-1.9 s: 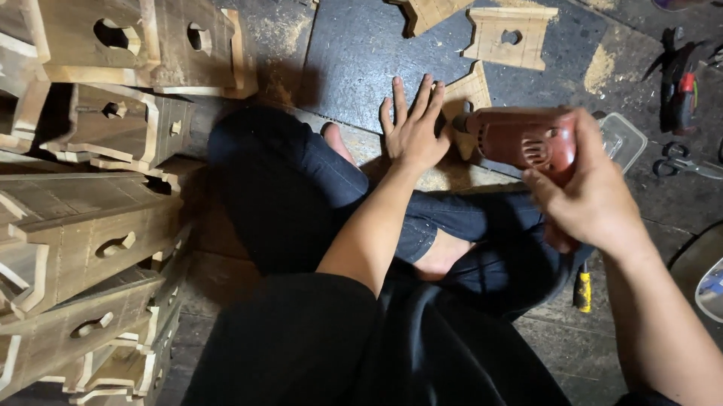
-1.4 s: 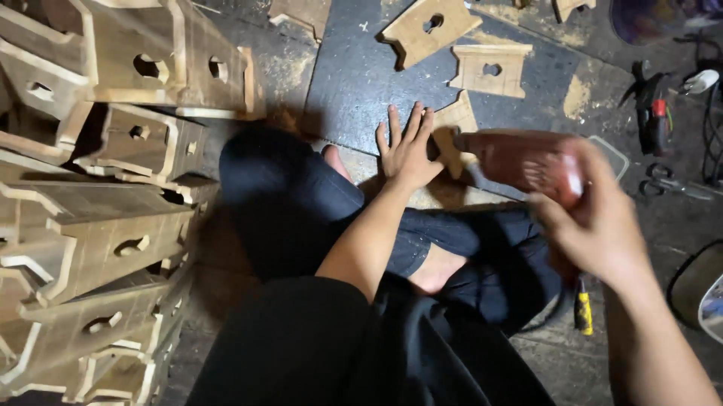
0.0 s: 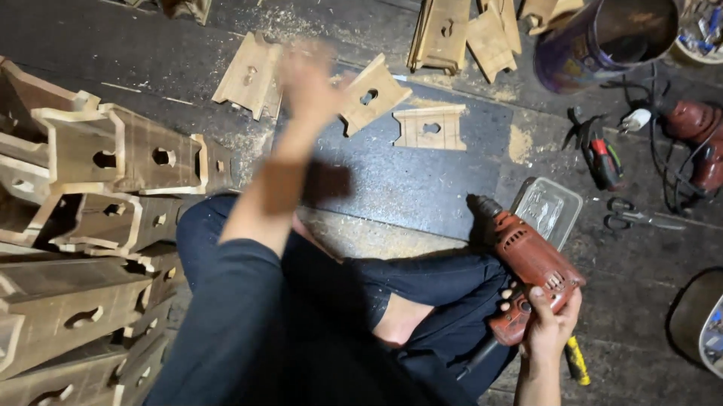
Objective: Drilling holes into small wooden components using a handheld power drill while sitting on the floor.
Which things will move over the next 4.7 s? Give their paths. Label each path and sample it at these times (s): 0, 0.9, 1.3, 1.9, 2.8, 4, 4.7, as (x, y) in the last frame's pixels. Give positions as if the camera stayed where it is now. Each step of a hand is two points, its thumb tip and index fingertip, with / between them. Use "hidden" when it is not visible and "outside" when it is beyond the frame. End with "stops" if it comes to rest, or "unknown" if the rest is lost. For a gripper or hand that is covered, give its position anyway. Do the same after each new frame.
red power drill: (531, 262) (507, 274) (478, 268) (471, 264) (456, 224) (430, 205) (438, 209)
small notched wooden panel with hole: (430, 127) (418, 203) (418, 199) (419, 199) (414, 193) stops
left hand: (353, 85)/(326, 49) (404, 213)/(397, 177) (413, 224)/(398, 179) (412, 225)/(400, 180) (400, 201)/(391, 168) (398, 197)/(396, 175) (401, 207)/(396, 171)
right hand: (538, 288)/(563, 273) (511, 300)/(548, 269) (481, 298)/(515, 260) (470, 294)/(503, 249) (466, 256)/(487, 210) (437, 233)/(457, 188) (445, 240)/(463, 198)

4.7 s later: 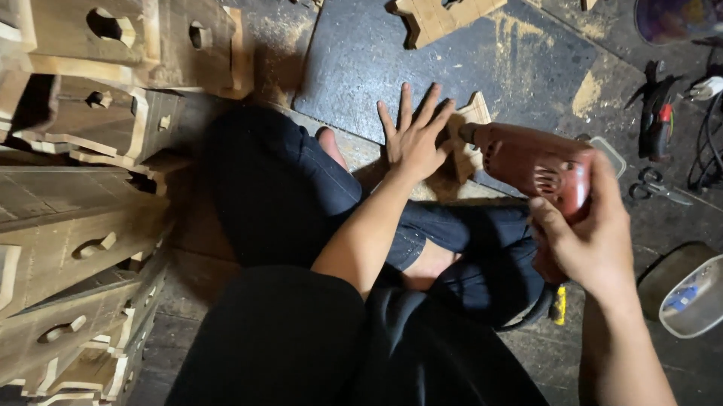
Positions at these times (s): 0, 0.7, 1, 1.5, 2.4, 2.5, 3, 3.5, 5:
red power drill: (535, 165) (535, 185) (535, 185) (520, 178) (589, 228) (583, 221) (546, 201) (541, 198) (528, 143)
small notched wooden panel with hole: (468, 133) (471, 133) (471, 132) (473, 126) (468, 114) (468, 113) (473, 120) (472, 118) (466, 113)
left hand: (448, 146)/(452, 102) (453, 149)/(453, 103) (453, 149)/(453, 102) (461, 161)/(457, 101) (441, 135)/(433, 117) (440, 136)/(450, 99) (465, 152)/(462, 101) (466, 153)/(462, 101) (439, 113)/(438, 89)
right hand: (538, 202)/(572, 156) (537, 216)/(568, 175) (535, 217)/(570, 174) (523, 214)/(557, 162) (585, 262)/(632, 227) (578, 259)/(628, 223) (550, 232)/(592, 193) (544, 232)/(585, 183) (532, 171)/(566, 126)

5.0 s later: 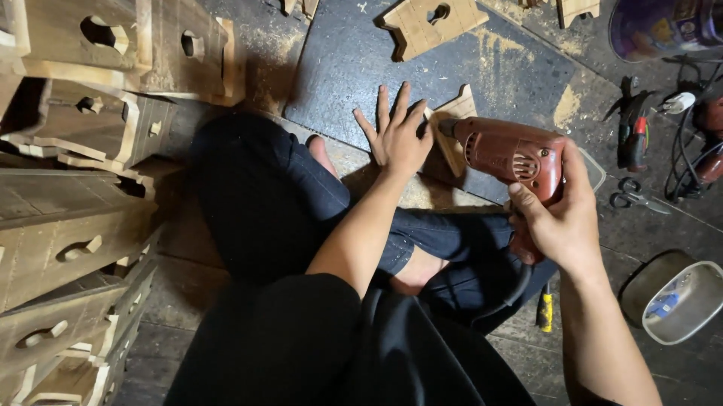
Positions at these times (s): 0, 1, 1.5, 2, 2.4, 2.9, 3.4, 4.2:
red power drill: (511, 156) (492, 149) (538, 180) (521, 183) (514, 182) (512, 183) (576, 251) (573, 241)
small notched wooden panel with hole: (454, 126) (454, 123) (457, 130) (458, 131) (458, 131) (467, 132) (476, 150) outside
left hand: (427, 126)/(426, 103) (433, 144)/(429, 100) (442, 143)/(430, 102) (443, 145)/(430, 102) (443, 148)/(430, 103) (437, 161)/(435, 105) (447, 176)/(489, 142) outside
right hand: (515, 183)/(546, 140) (497, 181)/(536, 119) (540, 211)/(574, 169) (526, 212)/(557, 171) (518, 215)/(555, 164) (511, 213)/(552, 159) (578, 291)/(583, 258) (574, 278)/(585, 252)

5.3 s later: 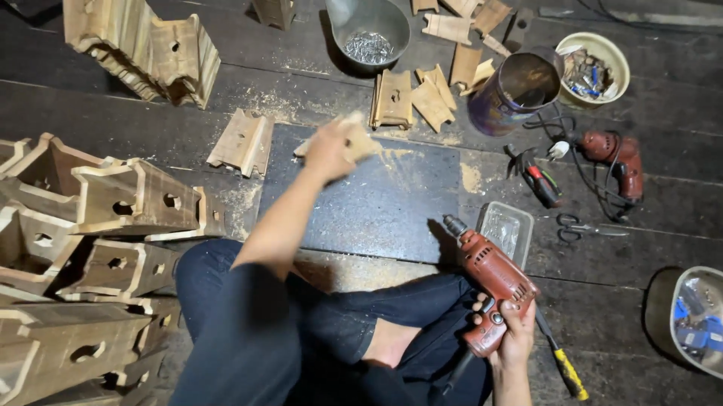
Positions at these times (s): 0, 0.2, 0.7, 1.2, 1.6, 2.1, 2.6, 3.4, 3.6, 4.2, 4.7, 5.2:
red power drill: (495, 276) (494, 276) (465, 279) (431, 276) (429, 274) (412, 268) (393, 260) (384, 221) (382, 220) (371, 221) (401, 241) (404, 243)
small notched wooden panel with hole: (355, 140) (381, 223) (378, 229) (377, 229) (378, 229) (378, 229) (378, 227) stops
left hand: (358, 171)/(353, 141) (361, 226)/(392, 210) (377, 253)/(366, 219) (379, 254)/(360, 216) (377, 252)/(360, 215) (377, 258)/(360, 216) (370, 258)/(360, 215) (360, 229)/(356, 213) (361, 227)/(356, 214) (365, 237)/(351, 210) stops
right hand: (503, 305)/(513, 283) (501, 307)/(514, 285) (474, 308)/(497, 276) (441, 300)/(462, 262) (436, 299)/(458, 261) (419, 293)/(436, 246) (398, 285)/(410, 234) (391, 240)/(403, 204) (388, 238)/(399, 203) (382, 239)/(389, 199) (409, 260)/(422, 221) (409, 261)/(424, 222)

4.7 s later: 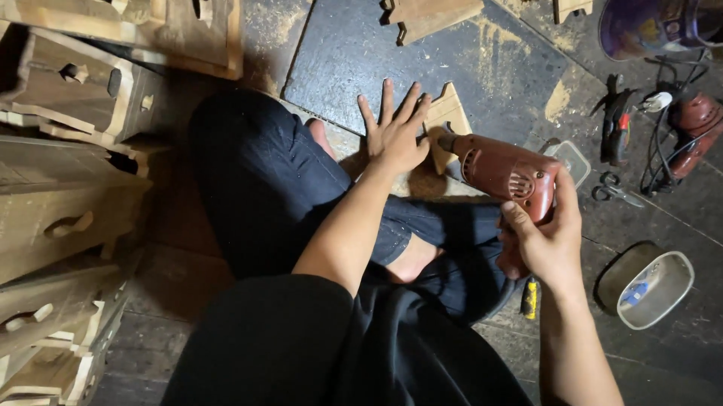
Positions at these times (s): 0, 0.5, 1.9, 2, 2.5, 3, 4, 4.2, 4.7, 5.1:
red power drill: (506, 174) (506, 177) (563, 227) (556, 224) (528, 213) (522, 212) (537, 189) (529, 163) (510, 146) (500, 137)
left hand: (427, 139)/(428, 97) (429, 142)/(428, 97) (442, 149)/(428, 99) (440, 136)/(422, 106) (446, 159)/(448, 120) (446, 163)/(448, 120) (442, 165)/(446, 110) (431, 123)/(428, 94) (431, 117)/(427, 96) (434, 134)/(430, 93)
right hand: (509, 202)/(547, 160) (507, 202)/(545, 161) (561, 257)/(610, 225) (553, 254)/(598, 223) (528, 243)/(569, 213) (527, 238)/(566, 206) (533, 222)/(577, 175) (527, 190)/(575, 147) (505, 174)/(550, 128) (502, 167)/(541, 110)

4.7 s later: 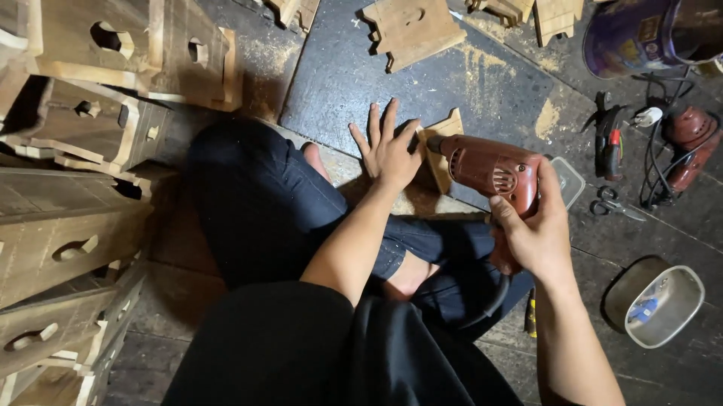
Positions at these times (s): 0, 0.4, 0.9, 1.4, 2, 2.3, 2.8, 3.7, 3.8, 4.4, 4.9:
red power drill: (493, 170) (483, 162) (507, 179) (503, 199) (496, 190) (491, 190) (562, 241) (560, 246) (561, 243) (561, 250) (557, 260)
small notched wooden panel with hole: (442, 144) (443, 143) (444, 148) (448, 152) (449, 153) (452, 151) (453, 165) outside outside outside outside
small notched wooden panel with hole: (411, 19) (411, 19) (411, 19) (411, 19) (411, 19) (411, 19) (411, 19) (411, 19) (411, 19) (453, 134) (443, 168)
left hand: (422, 142)/(418, 122) (426, 158)/(421, 120) (429, 163)/(425, 121) (430, 168)/(429, 128) (434, 175)/(428, 128) (427, 179)/(428, 127) (429, 184)/(437, 130) outside outside (432, 148)/(463, 121) (424, 173)/(445, 159)
right hand: (489, 197)/(530, 153) (486, 191)/(520, 136) (511, 208)/(536, 167) (508, 226)/(538, 188) (501, 219)/(526, 173) (491, 219)/(526, 166) (568, 280)/(576, 251) (562, 280)/(568, 255) (561, 279)/(569, 254) (555, 283)/(573, 263) (550, 291)/(581, 264)

